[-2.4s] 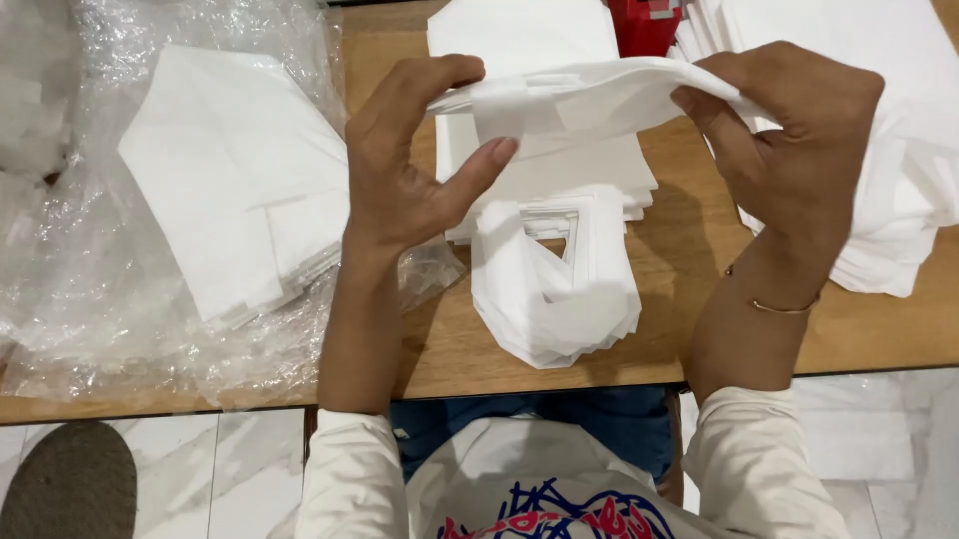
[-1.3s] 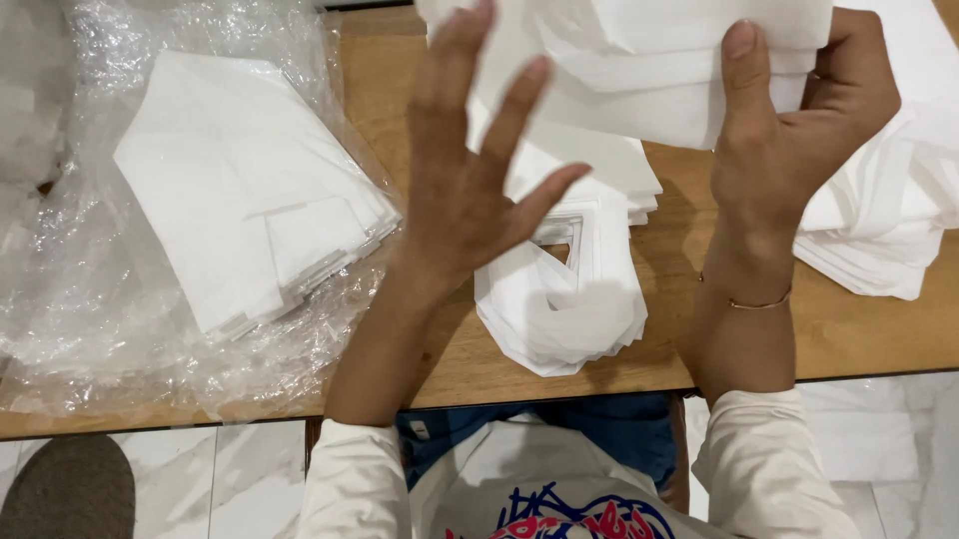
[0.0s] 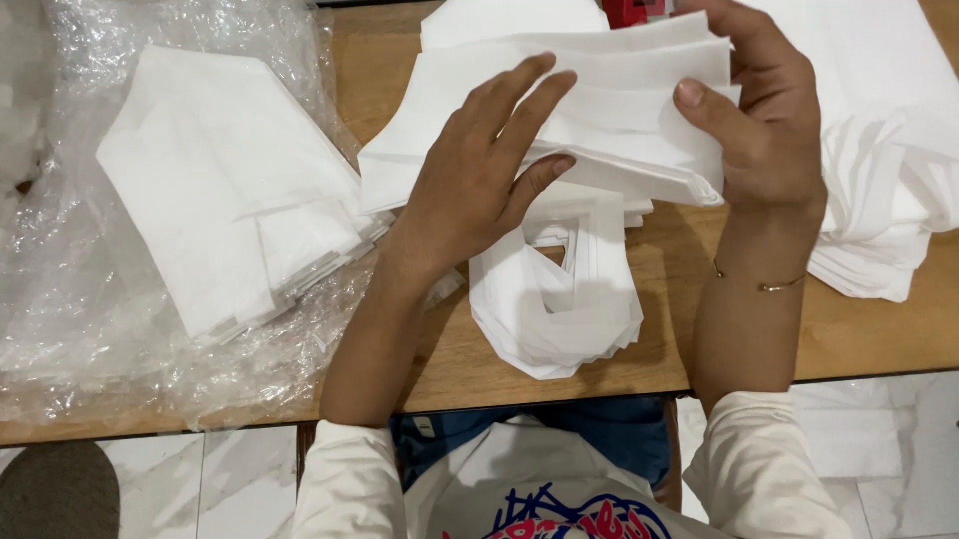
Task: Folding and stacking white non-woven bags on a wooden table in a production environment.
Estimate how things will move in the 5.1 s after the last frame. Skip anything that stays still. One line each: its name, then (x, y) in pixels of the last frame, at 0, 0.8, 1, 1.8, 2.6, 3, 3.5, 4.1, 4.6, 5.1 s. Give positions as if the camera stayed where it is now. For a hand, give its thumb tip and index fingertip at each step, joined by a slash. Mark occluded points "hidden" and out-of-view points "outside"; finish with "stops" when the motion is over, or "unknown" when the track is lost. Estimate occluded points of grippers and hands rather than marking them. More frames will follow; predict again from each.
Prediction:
white non-woven bag: (562, 120) (553, 138) (576, 141) (523, 114) (528, 140) (505, 126) (476, 130) (499, 205) (521, 366) (340, 333)
clear plastic packaging bag: (247, 192) (247, 192) (247, 192) (247, 192) (247, 192) (247, 192) (247, 192) (247, 192) (265, 231) (282, 239)
left hand: (572, 155)/(566, 77) (555, 122)/(565, 121) (550, 129)/(547, 101) (430, 121)/(475, 103) (461, 131)/(490, 117) (432, 112)/(435, 107) (390, 125)/(429, 110) (415, 351)/(394, 279) (214, 285)/(216, 284) (162, 269)/(194, 272)
right hand: (677, 85)/(692, 14) (641, 155)/(641, 128) (704, 133)/(720, 111) (666, 124)/(697, 86) (581, 127)/(591, 137) (668, 113)/(673, 97) (596, 146)/(603, 118) (556, 228)/(525, 174) (640, 414)/(586, 339) (400, 354)/(328, 291)

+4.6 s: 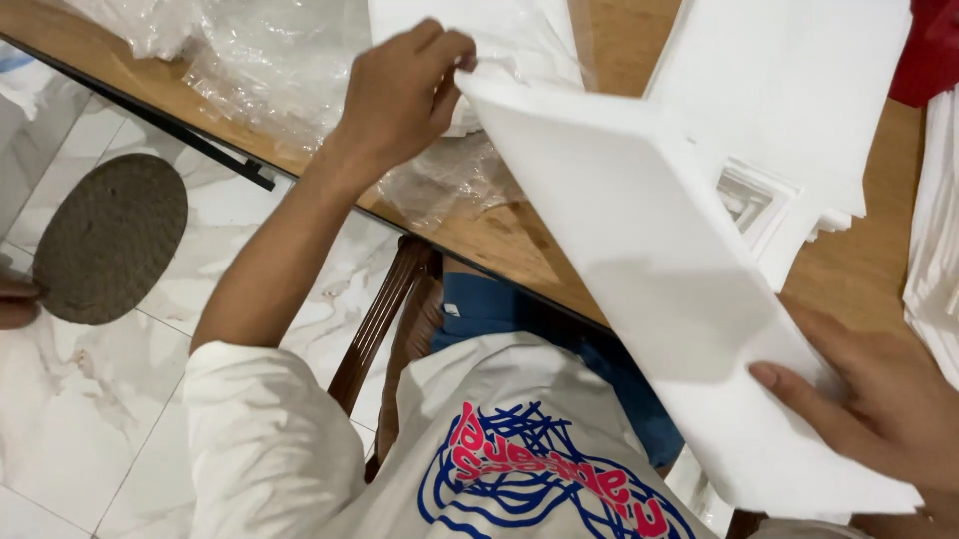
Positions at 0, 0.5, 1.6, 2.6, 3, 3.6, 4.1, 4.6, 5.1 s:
white non-woven bag: (667, 284) (534, 167) (476, 64) (473, 34) (466, 26) (474, 14) outside outside outside
clear plastic packaging bag: (479, 52) (514, 61) (489, 31) (480, 51) (474, 46) (486, 17) stops
left hand: (463, 62)/(463, 62) (482, 7)/(506, 24) (516, 216)/(521, 150) (507, 165)/(494, 123) (499, 153)/(475, 97) (501, 120)/(480, 79) (517, 136)/(508, 78) (738, 178)/(766, 124) (706, 177)/(717, 140)
right hand: (766, 374)/(750, 291) (571, 215)/(551, 124) (522, 117)/(541, 74) (546, 147)/(543, 128) (544, 140)/(554, 109) (521, 147)/(533, 79) (519, 180)/(519, 132) (826, 166)/(849, 129) (811, 192)/(818, 163)

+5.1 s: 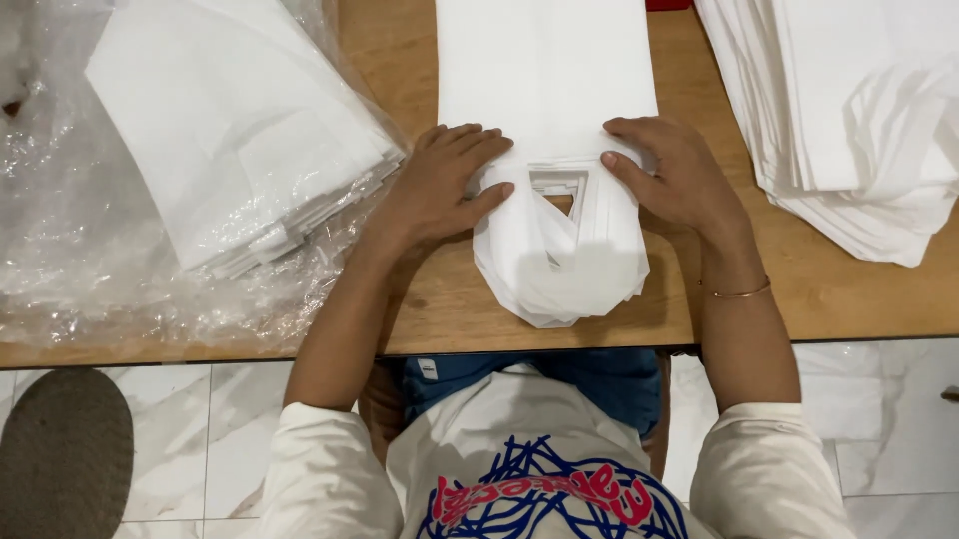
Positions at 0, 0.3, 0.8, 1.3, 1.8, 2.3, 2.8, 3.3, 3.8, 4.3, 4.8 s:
white non-woven bag: (544, 52) (544, 52) (541, 39) (572, 23) (585, 28) (590, 5) (568, 34) (580, 61) (568, 73) (549, 83) (660, 81)
left hand: (511, 189)/(509, 146) (480, 172)/(501, 151) (473, 122)/(488, 105) outside (517, 22)/outside outside (583, 53)/(645, 7) (583, 154)/(639, 98) (607, 98)/outside (597, 69)/(567, 48) (539, 57)/(502, 49)
right hand: (610, 156)/(604, 126) (628, 141)/(607, 128) (624, 135)/(630, 106) (658, 32)/outside outside/(721, 2) (703, 15)/outside outside outside (695, 100)/(650, 34) (634, 110)/(622, 59) (830, 72)/(838, 93)

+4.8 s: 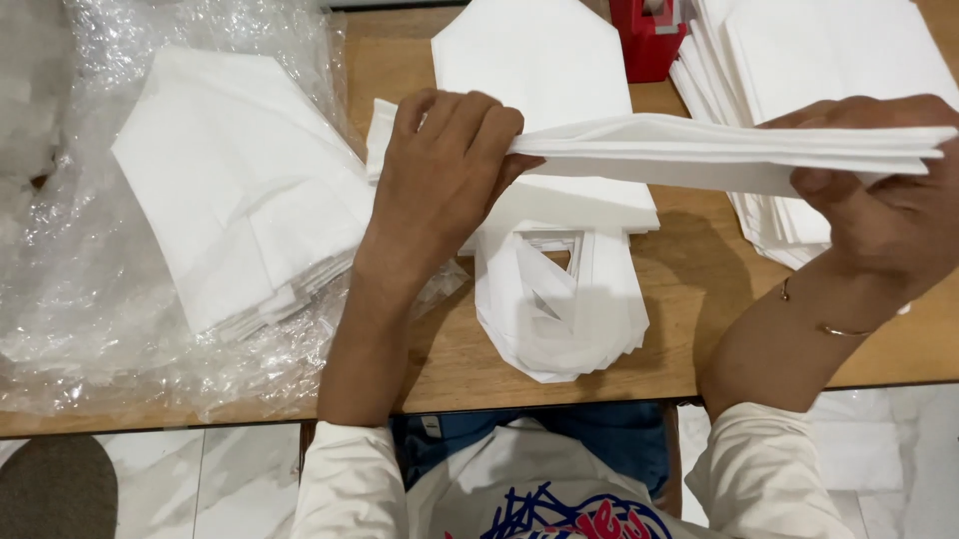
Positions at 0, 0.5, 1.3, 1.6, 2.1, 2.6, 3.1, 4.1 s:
white non-woven bag: (644, 153) (565, 128) (449, 224) (441, 246) (516, 345) (392, 336) (253, 214) (294, 251)
clear plastic packaging bag: (256, 198) (256, 198) (256, 198) (256, 198) (264, 242) (273, 220) (263, 216) (262, 207)
left hand: (535, 143)/(503, 136) (477, 122)/(513, 136) (349, 213)/(378, 223) (351, 305)/(306, 267) (298, 310)/(290, 307) (243, 253)/(236, 271) (381, 369)/(363, 347) (366, 390)/(369, 345)
right hand: (795, 154)/(805, 170) (682, 130)/(701, 95) (597, 236)/(547, 217) (509, 288)/(487, 238) (574, 364)/(566, 340) (436, 379)/(404, 308) (255, 255)/(284, 210) (349, 222)/(360, 175)

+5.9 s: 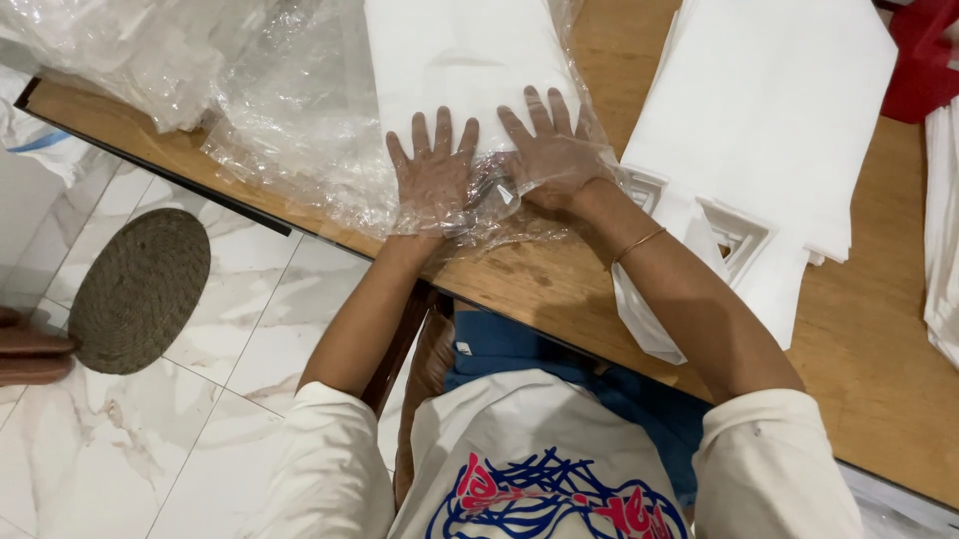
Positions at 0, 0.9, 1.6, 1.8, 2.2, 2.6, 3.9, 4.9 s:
white non-woven bag: (760, 112) (760, 112) (760, 112) (760, 112) (791, 141) (854, 121) (893, 81) (833, 116)
left hand: (493, 179)/(470, 127) (487, 175)/(470, 122) (530, 266)/(526, 225) (642, 302)/(687, 285) (663, 249)/(722, 214) (729, 161)/(769, 134) (766, 46)/(809, 52) (806, 162)/(923, 135)
right hand: (491, 156)/(500, 108) (522, 195)/(499, 135) (602, 299)/(562, 267) (891, 211)/(865, 165) (896, 215)/(912, 196) outside outside outside

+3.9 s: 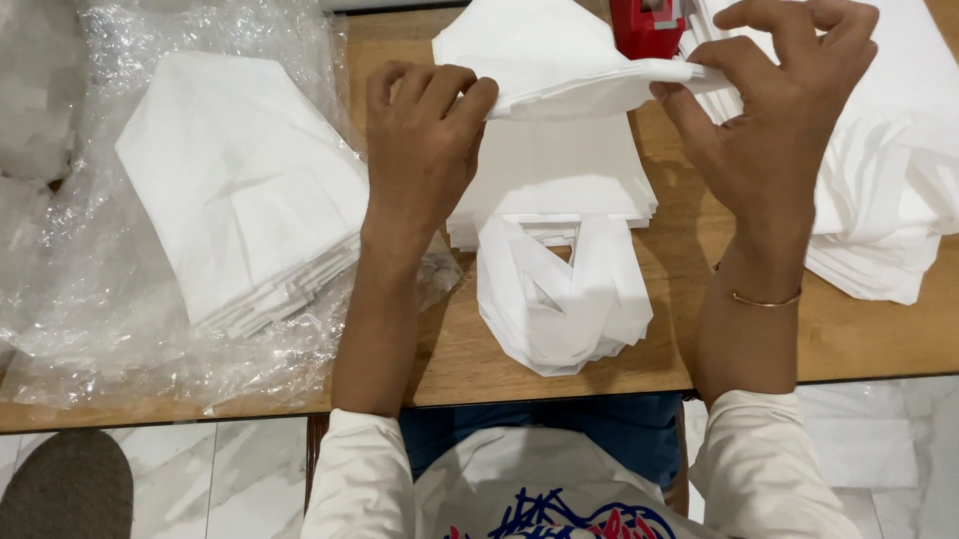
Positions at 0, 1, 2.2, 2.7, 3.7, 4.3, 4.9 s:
white non-woven bag: (577, 82) (554, 124) (553, 136) (641, 118) (554, 113) (528, 112) (583, 172)
left hand: (454, 100)/(484, 96) (548, 174)/(610, 123) (573, 134)/(564, 111) (513, 114)/(495, 102) (424, 117)/(471, 98) (429, 106)/(468, 96) (468, 245)/(480, 221)
right hand: (655, 78)/(689, 65) outside (630, 146)/(620, 116) (779, 103)/(816, 79) (665, 123)/(650, 113) (633, 129)/(635, 119) (608, 158)/(593, 124)

